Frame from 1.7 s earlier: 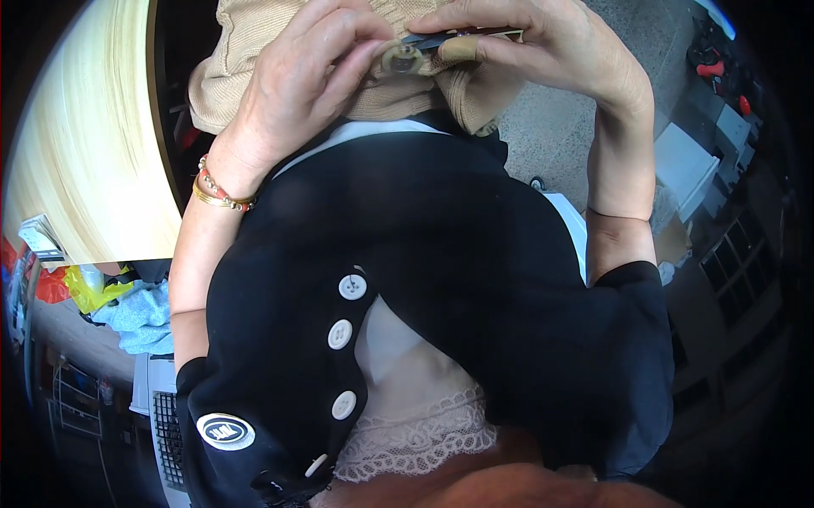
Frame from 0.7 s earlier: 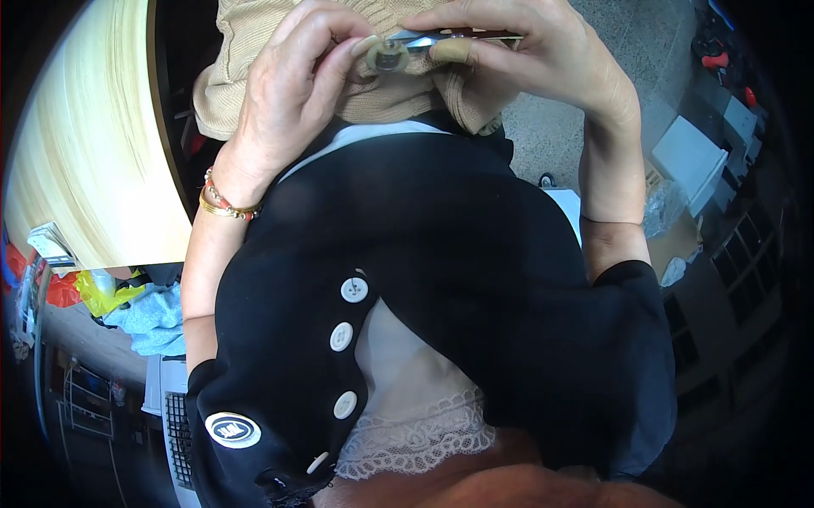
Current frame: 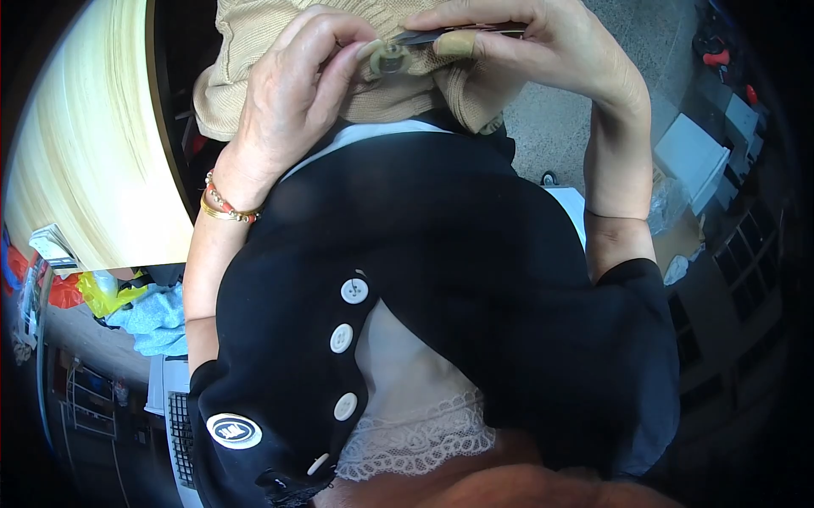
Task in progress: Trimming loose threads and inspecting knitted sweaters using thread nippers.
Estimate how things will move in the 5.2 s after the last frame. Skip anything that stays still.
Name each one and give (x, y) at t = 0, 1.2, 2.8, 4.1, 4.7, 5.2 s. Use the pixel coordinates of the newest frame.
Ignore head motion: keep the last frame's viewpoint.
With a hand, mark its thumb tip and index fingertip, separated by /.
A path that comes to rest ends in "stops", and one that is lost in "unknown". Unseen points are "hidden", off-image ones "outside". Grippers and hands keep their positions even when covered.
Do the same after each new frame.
beige knitted cardigan with buttons: (382, 86) (370, 74) (385, 45) (373, 21) (373, 21) (361, 21)
metal thread nippers: (448, 33) (448, 10) (490, 5) hidden hidden hidden
left hand: (356, 48)/(362, 35) (309, 35)/(317, 4) (338, 26)/(337, 6) outside outside outside
right hand: (452, 57)/(416, 20) (443, 27)/outside outside outside outside outside

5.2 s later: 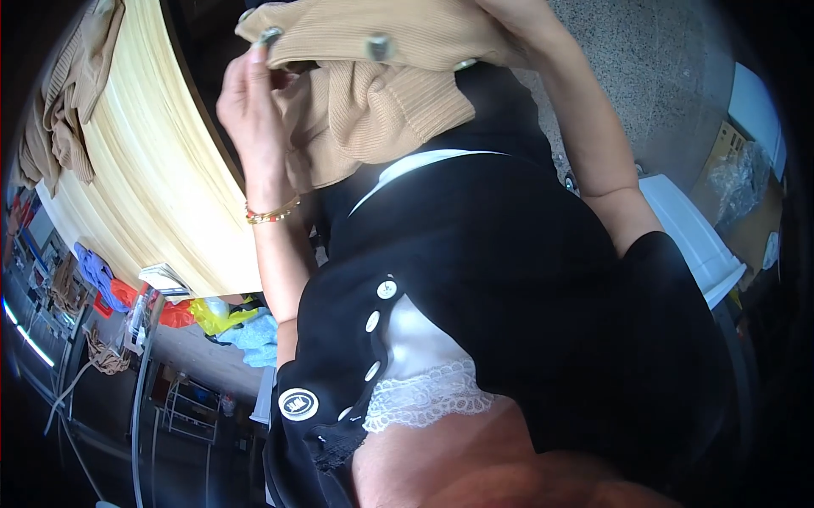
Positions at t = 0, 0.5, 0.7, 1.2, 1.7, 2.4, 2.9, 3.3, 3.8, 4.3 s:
beige knitted cardigan with buttons: (375, 79) (372, 88) (379, 86) (371, 96) (362, 102) (354, 102) (353, 102) (354, 104) (356, 103) (364, 97)
metal thread nippers: hidden hidden hidden hidden (369, 45) (340, 54) (340, 54) (344, 53) (376, 58) (407, 78)
left hand: (255, 57)/(272, 48) (309, 69)/(302, 40) (363, 70)/(369, 41) (346, 72)/(345, 58) (314, 59)/(315, 48) (317, 51)/(317, 43) (312, 53)/(313, 47) (321, 55)/(320, 48) (295, 66)/(321, 83) (347, 58)/(332, 58)
right hand: outside (407, 17)/outside (407, 15)/outside (408, 17)/outside (358, 56)/(329, 28) (339, 54)/(319, 35) (346, 52)/(327, 32) (346, 48)/(339, 29) (374, 68)/(343, 47) (405, 86)/(369, 68)

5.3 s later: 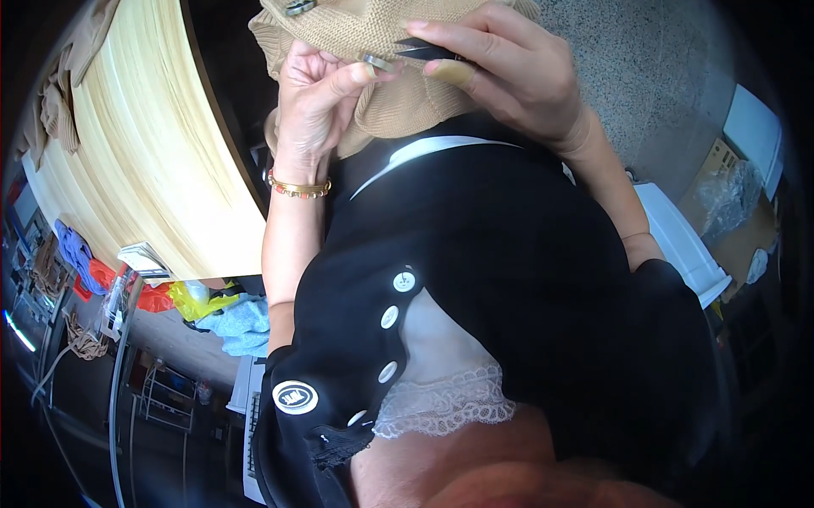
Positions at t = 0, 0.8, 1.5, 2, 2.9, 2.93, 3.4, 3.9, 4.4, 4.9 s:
beige knitted cardigan with buttons: (382, 51) (381, 45) (374, 46) (395, 61) (412, 79) (411, 80) (405, 82) (410, 80) (404, 85) (401, 89)
metal thread nippers: (435, 52) (419, 62) (402, 64) (440, 54) (498, 45) (496, 46) (488, 48) (494, 44) (459, 56) (434, 61)
left hand: (355, 69)/(344, 19) (355, 73)/(341, 19) (352, 70)/(333, 26) (279, 39)/(267, 41) (407, 54)/(402, 43) (406, 55)/(401, 43) (403, 53)/(398, 43) (412, 51)/(409, 38) (392, 55)/(389, 46) (388, 50)/(388, 41)
right hand: (437, 68)/(424, 21) (424, 81)/(398, 38) (415, 78)/(393, 41) outside (471, 54)/(462, 17) (470, 55)/(461, 18) (459, 61)/(451, 24) (466, 54)/(459, 18) (445, 56)/(437, 26) (443, 73)/(427, 43)

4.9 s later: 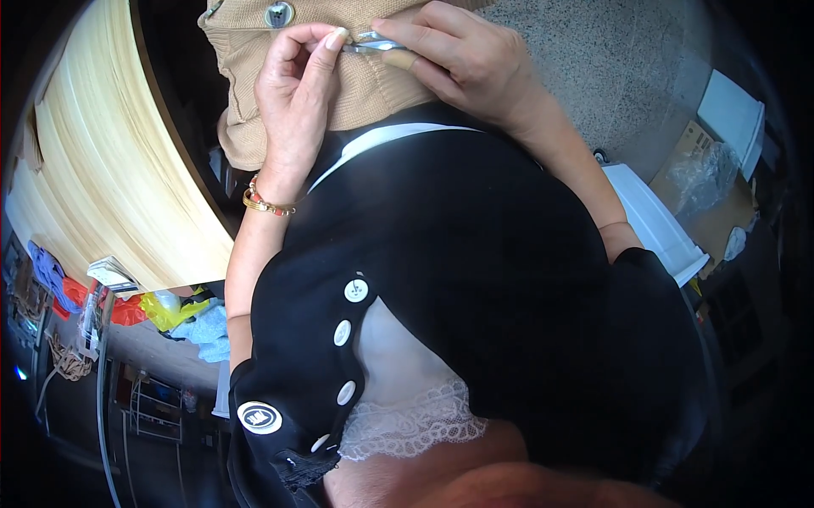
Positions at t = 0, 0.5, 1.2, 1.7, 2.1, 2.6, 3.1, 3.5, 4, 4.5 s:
beige knitted cardigan with buttons: (354, 76) (353, 76) (350, 81) (360, 77) (317, 29) (296, 25) (343, 55) (325, 67) (374, 81) (371, 83)
metal thread nippers: (388, 44) (387, 44) (376, 51) (422, 23) (448, 10) outside outside outside (420, 12) (433, 20)
left hand: (339, 37)/(340, 27) (339, 35)/(340, 28) (339, 43)/(341, 30) (351, 42)/(347, 27) (425, 64)/(446, 48) (414, 36)/(420, 8) (411, 56)/(385, 18) (376, 55)/(359, 14) (368, 57)/(357, 36) (372, 56)/(363, 43)
right hand: (398, 57)/(380, 26) (407, 59)/(385, 30) (388, 54)/(370, 31) (415, 29)/(403, 5) outside (457, 9)/(449, 16) outside (398, 5)/(373, 7) (389, 31)/(384, 35) (397, 33)/(396, 33)

